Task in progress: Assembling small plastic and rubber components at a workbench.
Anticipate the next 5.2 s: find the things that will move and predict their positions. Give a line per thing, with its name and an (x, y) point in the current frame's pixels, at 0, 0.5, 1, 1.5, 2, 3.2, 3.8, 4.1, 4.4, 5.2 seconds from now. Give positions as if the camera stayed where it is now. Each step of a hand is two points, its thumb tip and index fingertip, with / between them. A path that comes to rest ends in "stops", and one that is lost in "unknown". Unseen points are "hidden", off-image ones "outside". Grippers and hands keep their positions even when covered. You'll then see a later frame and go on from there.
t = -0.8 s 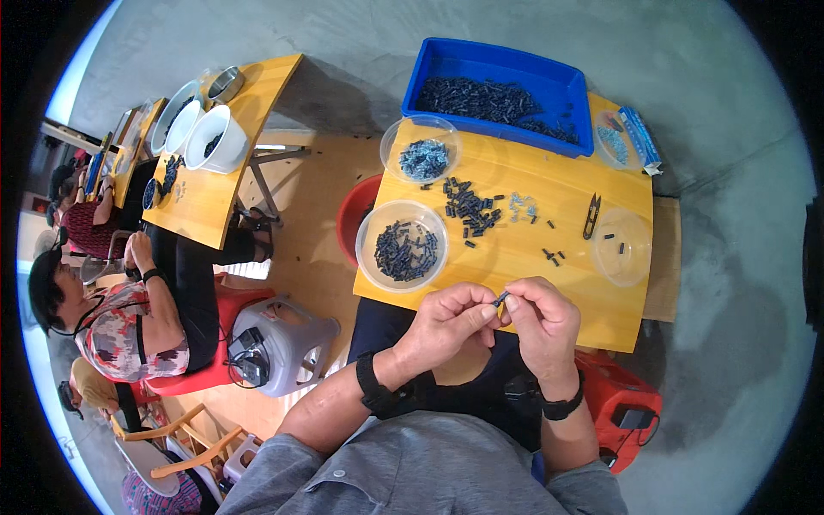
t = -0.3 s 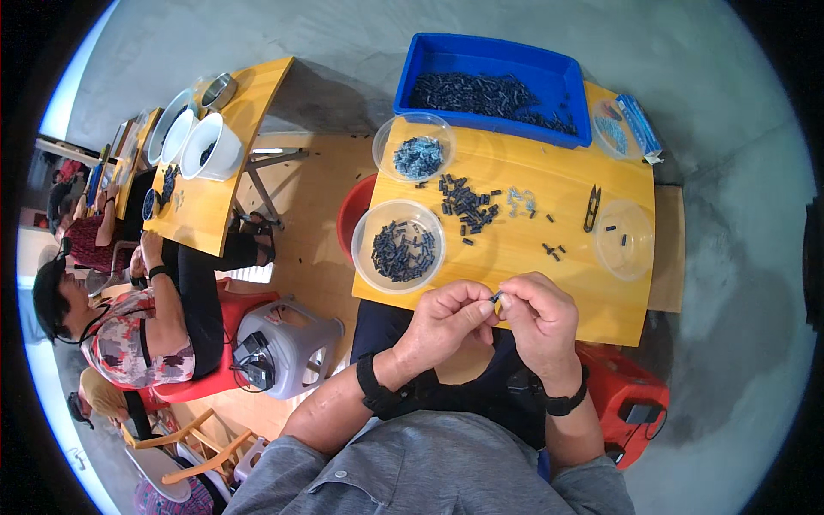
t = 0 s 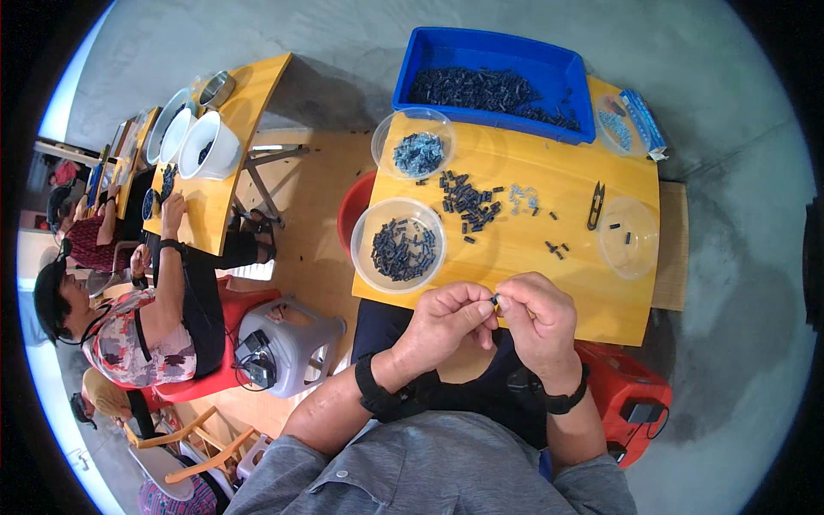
small dark plastic sleeve: (494, 300) (491, 296) (491, 297) (503, 300) hidden hidden (631, 248) (609, 225) stops
small dark plastic sleeve: (469, 239) (469, 239) (469, 239) (469, 239) (469, 239) (469, 239) (469, 239) (469, 239) (470, 239) (496, 267)
left hand: (487, 302)/(496, 305) (486, 298)/(495, 302) (487, 299)/(496, 302) (496, 307)/(501, 302) (494, 336)/(505, 331) (487, 344)/(500, 339) (491, 315)/(491, 299) (484, 304)/(485, 295) (482, 309)/(485, 301) (482, 284)/(488, 277)
right hand: (505, 296)/(502, 290) (501, 293)/(499, 287) (499, 294)/(497, 289) (521, 283)/(494, 323) (502, 310)/(497, 356) (496, 320)/(497, 368) (621, 247)/(627, 259) (541, 257)/(543, 249) (476, 251)/(477, 241) (502, 273)/(498, 272)

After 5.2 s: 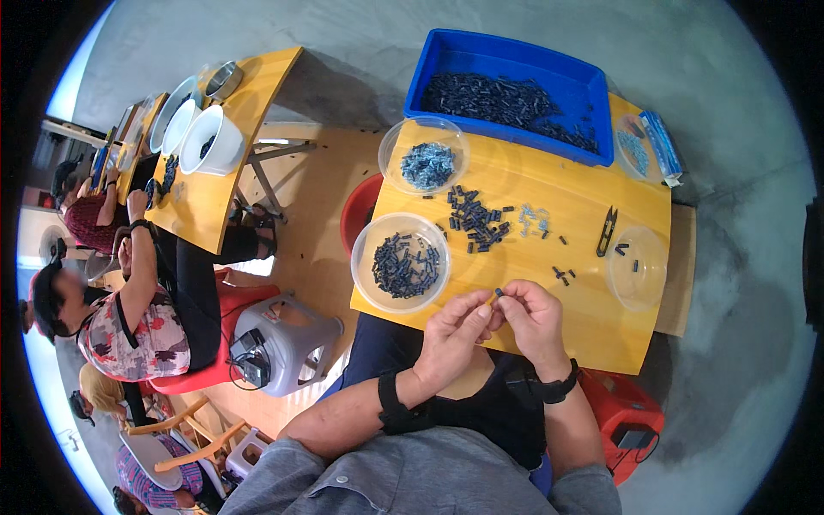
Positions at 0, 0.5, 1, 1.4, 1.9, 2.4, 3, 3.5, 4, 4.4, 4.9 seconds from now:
small dark plastic sleeve: (500, 294) (493, 333) (480, 326) (483, 324) (488, 325) (483, 346) (479, 348) (480, 339) (481, 344) (470, 356) (477, 351)
tiny light blue rubber piece: hidden hidden hidden hidden (530, 275) (498, 330) (489, 338) (487, 334) (491, 339) hidden hidden
left hand: (483, 308)/(490, 301) (489, 332)/(493, 337) (477, 329)/(483, 329) (481, 329)/(486, 328) (483, 328)/(491, 325) (481, 342)/(487, 337) (480, 345)/(486, 343) (481, 337)/(487, 339) (483, 343)/(489, 340) (475, 356)/(479, 356) (471, 355)/(474, 353)
right hand: (504, 298)/(500, 296) (499, 337)/(501, 329) (533, 241)/(535, 234) (535, 239)/(539, 238) (533, 274)/(528, 273) (508, 325)/(500, 321) (494, 335)/(489, 331) (491, 335)/(490, 330) (495, 340)/(499, 340) (483, 355)/(485, 354) (564, 296)/(569, 290)

